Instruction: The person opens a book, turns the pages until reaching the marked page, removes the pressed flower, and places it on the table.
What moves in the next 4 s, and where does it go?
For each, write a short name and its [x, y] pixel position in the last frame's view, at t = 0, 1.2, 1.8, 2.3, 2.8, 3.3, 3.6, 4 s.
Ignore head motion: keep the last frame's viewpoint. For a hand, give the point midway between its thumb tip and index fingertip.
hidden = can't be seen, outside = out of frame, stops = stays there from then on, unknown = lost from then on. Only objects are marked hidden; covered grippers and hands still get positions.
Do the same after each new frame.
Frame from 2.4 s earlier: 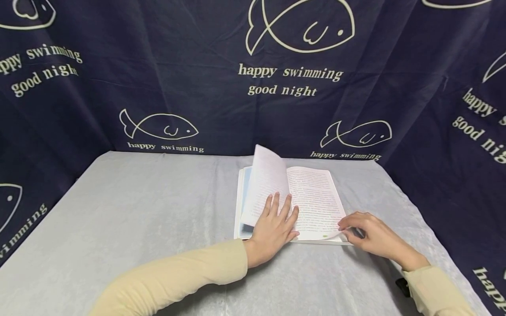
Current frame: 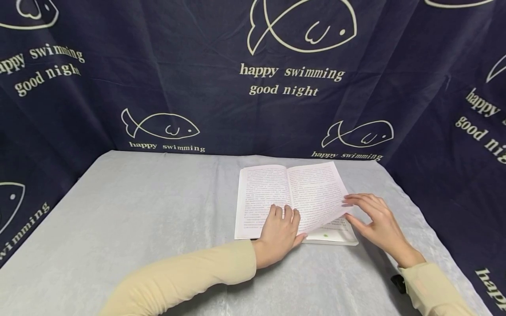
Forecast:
left hand: [305, 223] [315, 219] [308, 218] [304, 222] [302, 223] stops
right hand: [351, 209] [344, 223] [342, 232] [343, 235] [347, 227] [348, 223] [350, 220] [350, 216]

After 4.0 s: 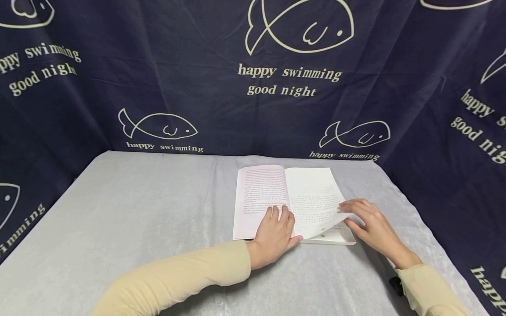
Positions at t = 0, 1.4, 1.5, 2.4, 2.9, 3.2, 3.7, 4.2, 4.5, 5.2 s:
left hand: [300, 226] [306, 219] [307, 219] [312, 215] [309, 215] [306, 214] [305, 218] [303, 223] [301, 224] [299, 225]
right hand: [348, 216] [350, 202] [350, 202] [342, 216] [340, 223] [339, 227] [340, 233] [341, 235] [342, 235] [345, 231]

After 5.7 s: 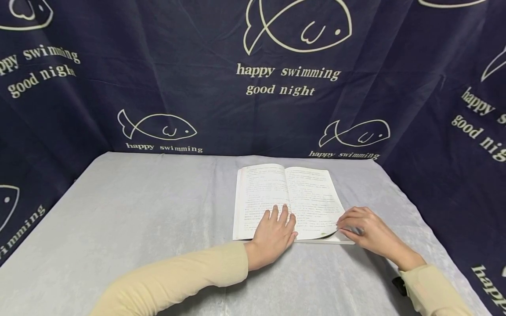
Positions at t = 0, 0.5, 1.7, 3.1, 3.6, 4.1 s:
left hand: [300, 225] [300, 226] [301, 227] [309, 220] [315, 219] [314, 221]
right hand: [344, 232] [345, 234] [349, 222] [349, 203] [345, 210] [343, 220]

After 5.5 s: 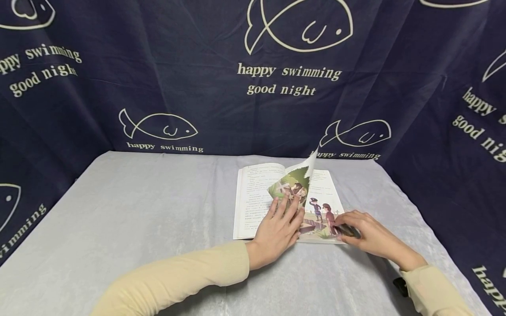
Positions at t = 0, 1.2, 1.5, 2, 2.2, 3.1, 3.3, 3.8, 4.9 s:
right hand: [342, 233] [347, 229] [347, 227] [348, 220] [349, 216] [348, 208] [348, 207] [351, 204] [343, 224]

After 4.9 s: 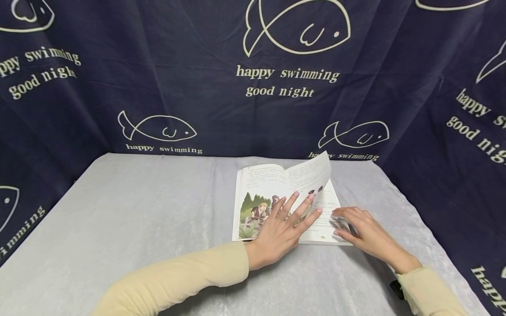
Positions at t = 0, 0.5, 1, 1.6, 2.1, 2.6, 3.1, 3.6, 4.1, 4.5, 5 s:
left hand: [313, 224] [310, 222] [306, 222] [304, 222] [302, 224] [300, 226] [299, 228] [298, 227] [300, 227] [299, 226] [305, 223]
right hand: [341, 225] [339, 233] [341, 235] [343, 231] [345, 229] [347, 226] [346, 221] [345, 215] [344, 213] [345, 212] [347, 204]

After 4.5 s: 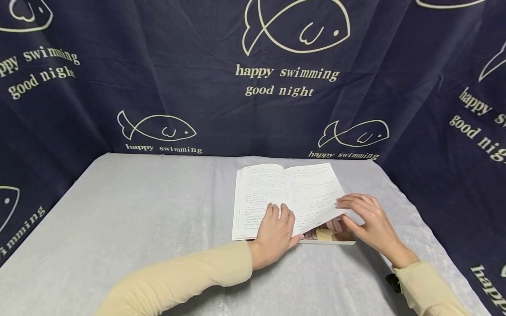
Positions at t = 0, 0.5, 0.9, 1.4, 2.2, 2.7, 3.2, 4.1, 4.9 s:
left hand: [300, 225] [305, 222] [310, 220] [310, 219] [305, 221] [302, 221] [299, 223] stops
right hand: [345, 210] [347, 202] [348, 205] [343, 212] [339, 224] [338, 232] [341, 234] [346, 226] [347, 217]

